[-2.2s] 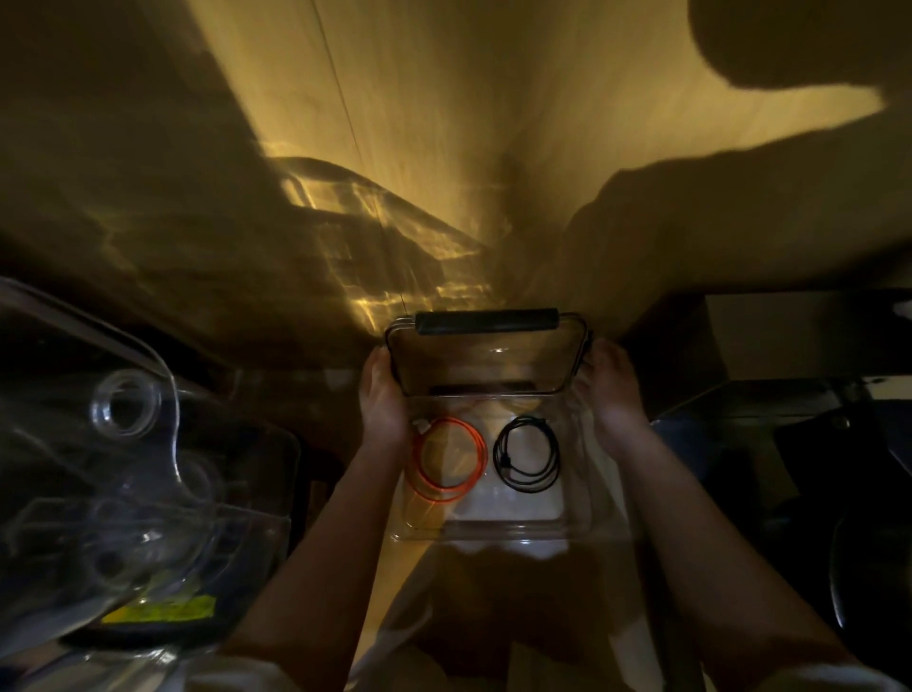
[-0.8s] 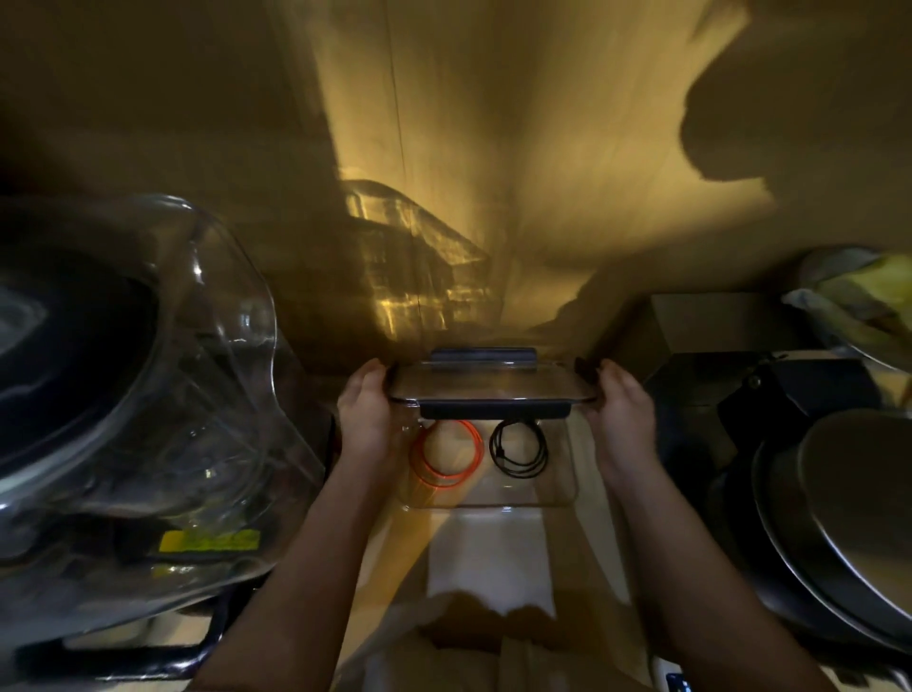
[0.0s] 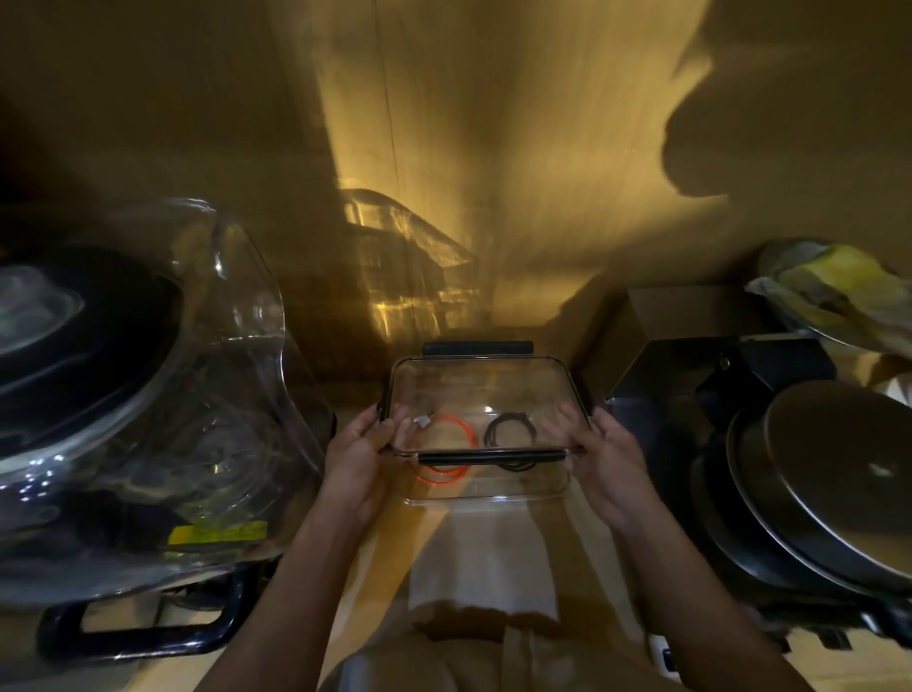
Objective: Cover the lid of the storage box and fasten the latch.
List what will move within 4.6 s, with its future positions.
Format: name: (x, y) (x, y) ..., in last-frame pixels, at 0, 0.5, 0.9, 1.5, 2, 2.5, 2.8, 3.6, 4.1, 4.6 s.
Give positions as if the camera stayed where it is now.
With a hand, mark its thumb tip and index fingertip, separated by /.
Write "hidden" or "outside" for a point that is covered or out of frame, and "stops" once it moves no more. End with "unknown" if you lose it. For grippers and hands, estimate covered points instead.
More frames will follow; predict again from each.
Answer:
clear lid with black latches: (484, 407) (485, 406) (480, 431) (477, 442) (477, 443) (481, 439) (482, 439) (484, 446) stops
left hand: (396, 426)/(390, 404) (390, 434)/(398, 404) (409, 467)/(404, 427) (404, 472)/(398, 434) (398, 465)/(389, 439) (399, 466)/(396, 438) (400, 467)/(392, 441) (469, 477)/(472, 446) (482, 496)/(459, 438) (481, 526)/(439, 431)
right hand: (567, 420)/(581, 401) (570, 432)/(578, 398) (561, 467)/(571, 437) (548, 469)/(557, 444) (551, 475)/(562, 444) (557, 467)/(557, 444) (559, 470)/(558, 449) (511, 475)/(502, 440) (501, 478)/(523, 425) (503, 526)/(536, 424)

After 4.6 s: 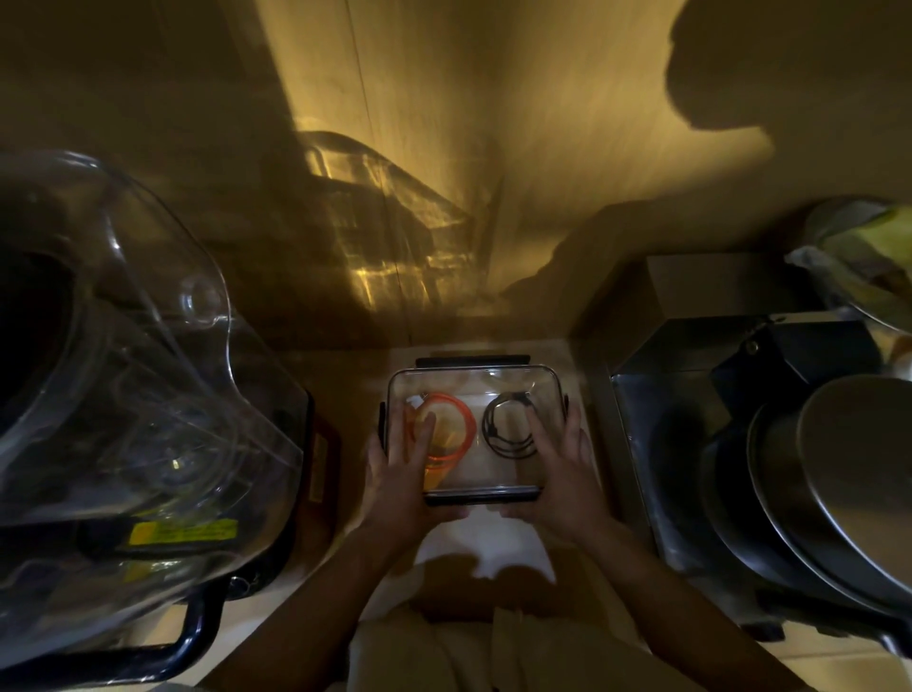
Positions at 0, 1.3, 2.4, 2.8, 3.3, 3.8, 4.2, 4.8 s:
clear lid with black latches: (476, 429) (476, 426) (475, 413) (476, 411) (477, 411) (478, 414) (477, 418) (481, 435)
left hand: (472, 513)/(428, 411) (468, 510)/(430, 412) (467, 399)/(454, 365) (467, 403)/(455, 363) (468, 399)/(453, 369) (466, 398)/(453, 368) (472, 398)/(456, 360) (465, 449)/(461, 412)
right hand: (495, 512)/(533, 405) (496, 505)/(532, 404) (476, 395)/(492, 354) (477, 395)/(493, 356) (476, 395)/(492, 357) (476, 391)/(491, 357) (477, 394)/(491, 351) (518, 486)/(519, 423)

